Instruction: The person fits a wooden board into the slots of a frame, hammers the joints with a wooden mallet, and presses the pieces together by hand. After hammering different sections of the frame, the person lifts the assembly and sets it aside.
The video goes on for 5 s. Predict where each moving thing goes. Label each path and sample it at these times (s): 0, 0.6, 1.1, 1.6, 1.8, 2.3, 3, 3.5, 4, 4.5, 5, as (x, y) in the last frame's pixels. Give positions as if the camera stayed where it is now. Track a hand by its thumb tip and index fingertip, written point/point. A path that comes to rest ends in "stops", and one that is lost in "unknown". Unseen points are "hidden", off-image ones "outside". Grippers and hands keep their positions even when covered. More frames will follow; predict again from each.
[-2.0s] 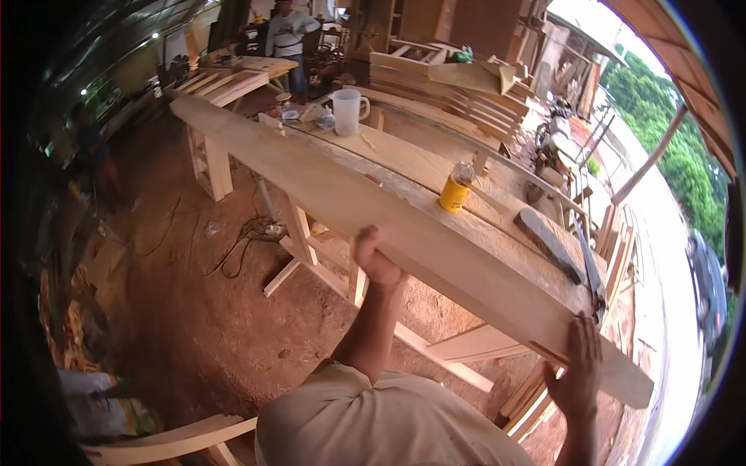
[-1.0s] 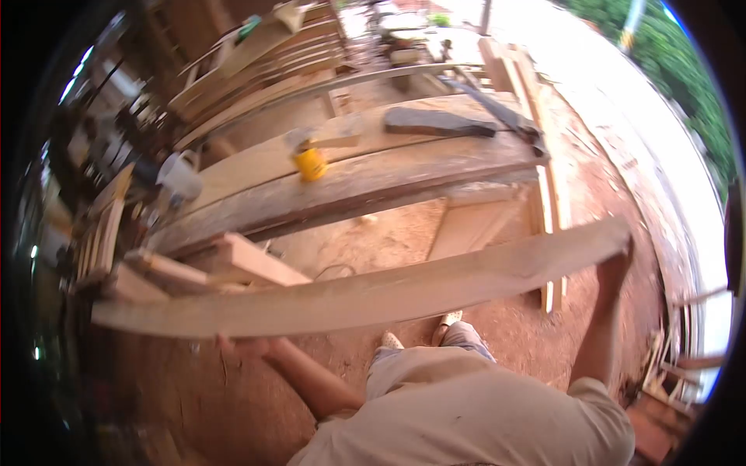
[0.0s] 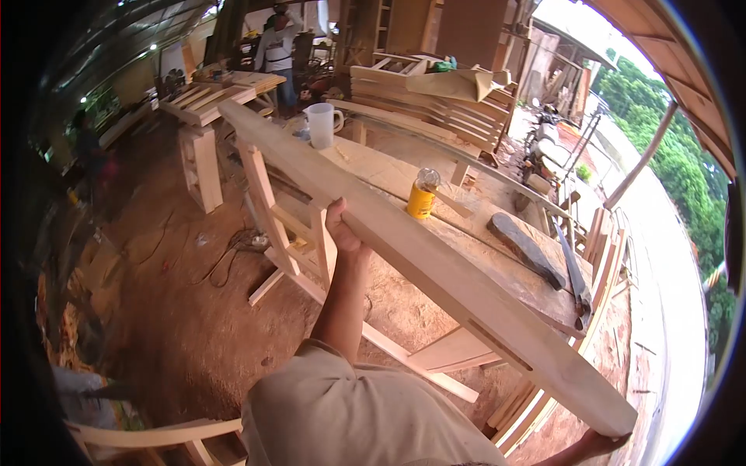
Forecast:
long wooden board with slots: (367, 212) (370, 214) (422, 237) (458, 236) (475, 289) (460, 308) (469, 292) (470, 300) (461, 297) stops
left hand: (340, 196)/(351, 179) (341, 197)/(356, 183) (414, 235)/(429, 226) (435, 222)/(438, 208) (443, 228)/(444, 209) (423, 260)/(429, 231) (408, 201)/(413, 178) (405, 200)/(412, 178) (407, 215)/(413, 191) (406, 214)/(413, 193) (409, 221)/(414, 197)
right hand: (619, 417)/(629, 416) (626, 398)/(640, 404) (622, 394)/(625, 384) (629, 352)/(636, 348) (614, 356)/(626, 360) (622, 385)/(630, 367) (624, 382)/(630, 366) (616, 380)/(621, 363) stops

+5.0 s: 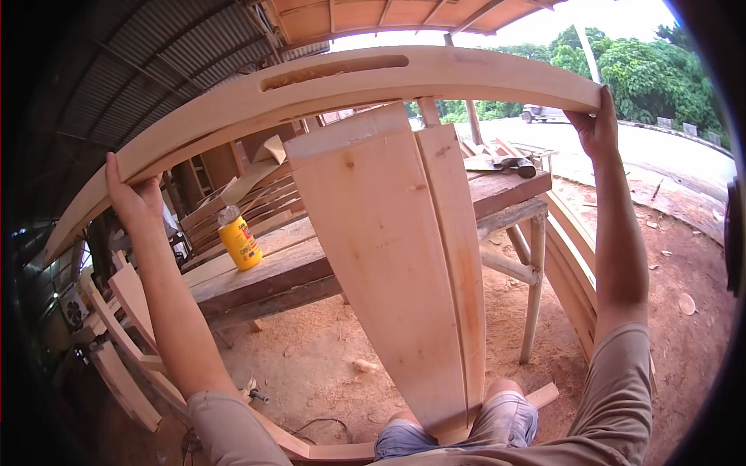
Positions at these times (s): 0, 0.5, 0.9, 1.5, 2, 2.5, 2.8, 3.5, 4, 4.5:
long wooden board with slots: (152, 147) (143, 151) (140, 151) (145, 151) (161, 148) (179, 162) (173, 172) (176, 178) (170, 169) (158, 190)
left hand: (109, 151)/(120, 144) (105, 157)/(115, 151) (108, 151)/(118, 147) (100, 151)/(112, 143) (104, 162)/(115, 152) (114, 186)/(127, 173) (116, 191)/(127, 177) (115, 197)/(128, 182) (124, 198)/(132, 187) (123, 201)/(132, 190)
right hand: (604, 87)/(584, 84) (582, 98)/(579, 88) (601, 92)/(581, 89) (603, 94)/(581, 91) (610, 93)/(588, 88) (612, 75)/(589, 72) (615, 70)/(590, 69) (599, 79)/(590, 72) (629, 114)/(631, 114) (432, 179)/(443, 158)

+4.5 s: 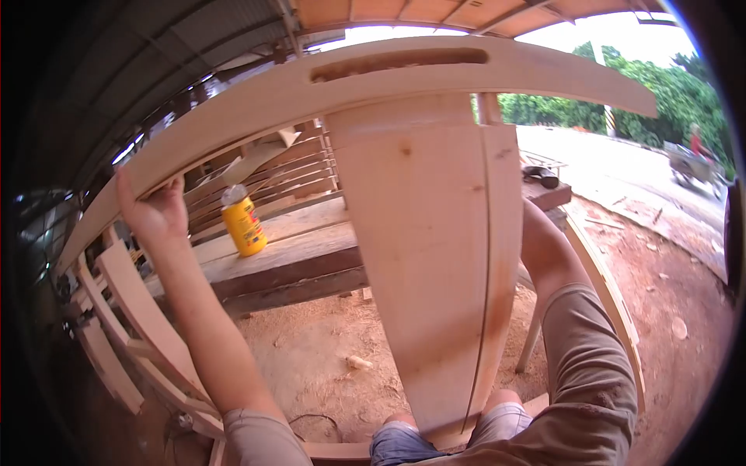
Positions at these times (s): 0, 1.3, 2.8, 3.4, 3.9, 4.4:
long wooden board with slots: (161, 157) (164, 154) (165, 141) (167, 135) (166, 137) (172, 123)
dark wooden club mallet: hidden (548, 258) (591, 37) (600, 52) (591, 53) (582, 55)
left hand: (119, 166)/(131, 155) (119, 166)/(131, 153) (123, 151)/(135, 139) (125, 147)/(141, 134) (122, 150)/(136, 134) (125, 134)/(142, 123)
right hand: (456, 179)/(468, 158) (536, 315)/(544, 302) (666, 64)/(646, 24) (681, 81)/(665, 48) (666, 64)/(651, 39) (670, 74)/(649, 49)

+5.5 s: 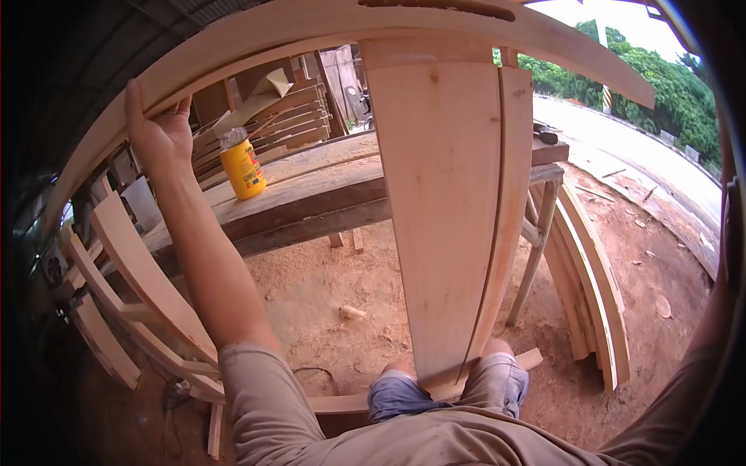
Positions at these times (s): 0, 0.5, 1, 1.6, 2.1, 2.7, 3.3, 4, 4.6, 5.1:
long wooden board with slots: (169, 76) (166, 85) (176, 85) (165, 90) (177, 88) (166, 94) (153, 94) (149, 102) (144, 98) (172, 110)
dark wooden club mallet: outside (575, 5) hidden hidden hidden outside outside outside hidden hidden
left hand: (130, 81)/(145, 71) (124, 94)/(140, 80) (135, 87)/(145, 80) (124, 101)/(132, 88) (137, 96)/(147, 81) (128, 105)/(137, 89) (113, 108)/(120, 95) (111, 113)/(117, 103) (109, 112)/(113, 103) (113, 119)/(121, 108)

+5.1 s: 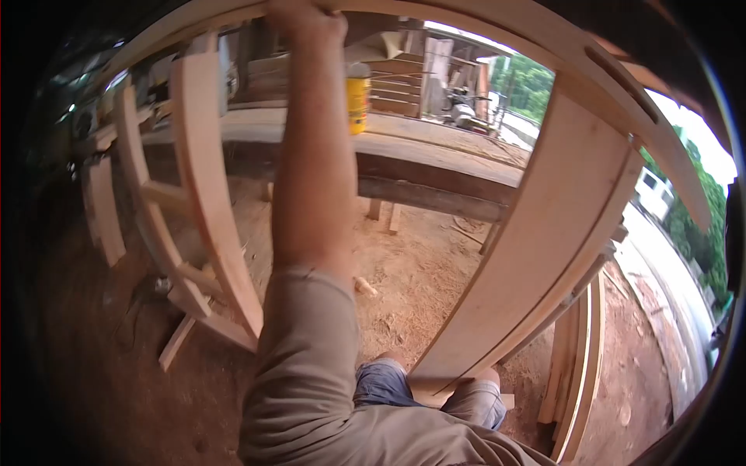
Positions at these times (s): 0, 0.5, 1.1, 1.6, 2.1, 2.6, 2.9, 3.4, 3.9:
long wooden board with slots: (344, 5) outside outside outside (361, 9) (343, 28) (296, 15) outside (237, 37)
dark wooden club mallet: hidden hidden hidden (685, 232) (643, 285) (702, 194) hidden hidden outside
left hand: outside outside outside outside outside (304, 6)/(324, 4) (288, 10)/(321, 16) outside (236, 15)/(221, 32)

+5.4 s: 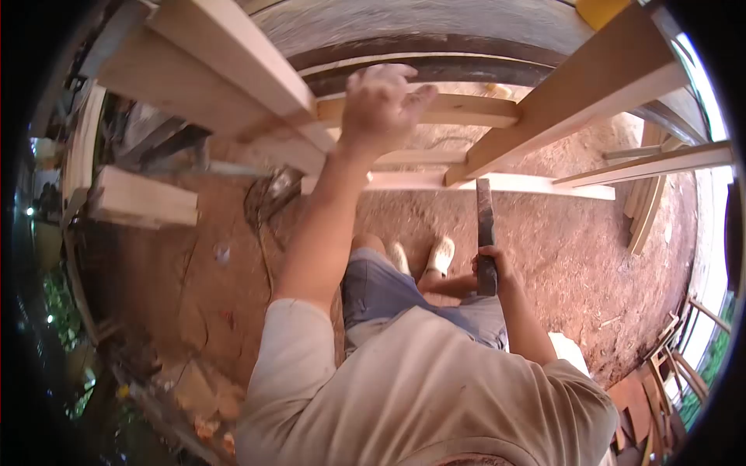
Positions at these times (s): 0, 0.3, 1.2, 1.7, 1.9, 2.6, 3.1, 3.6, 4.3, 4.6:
dark wooden club mallet: (485, 231) (493, 207) (568, 236) (620, 227) (635, 226) (625, 201) (607, 190) (636, 201) (609, 163) (608, 186)
left hand: (437, 94)/(407, 99) (426, 86)/(403, 83) (407, 87)/(383, 65) unknown
right hand: (483, 248)/(479, 257) (488, 220)/(487, 222) (518, 253)/(536, 240) (574, 243)/(588, 233) (589, 242)/(607, 229) (572, 238)/(605, 215) (555, 242)/(600, 218) (584, 228)/(614, 207) (566, 231)/(607, 211) (558, 244)/(604, 217)

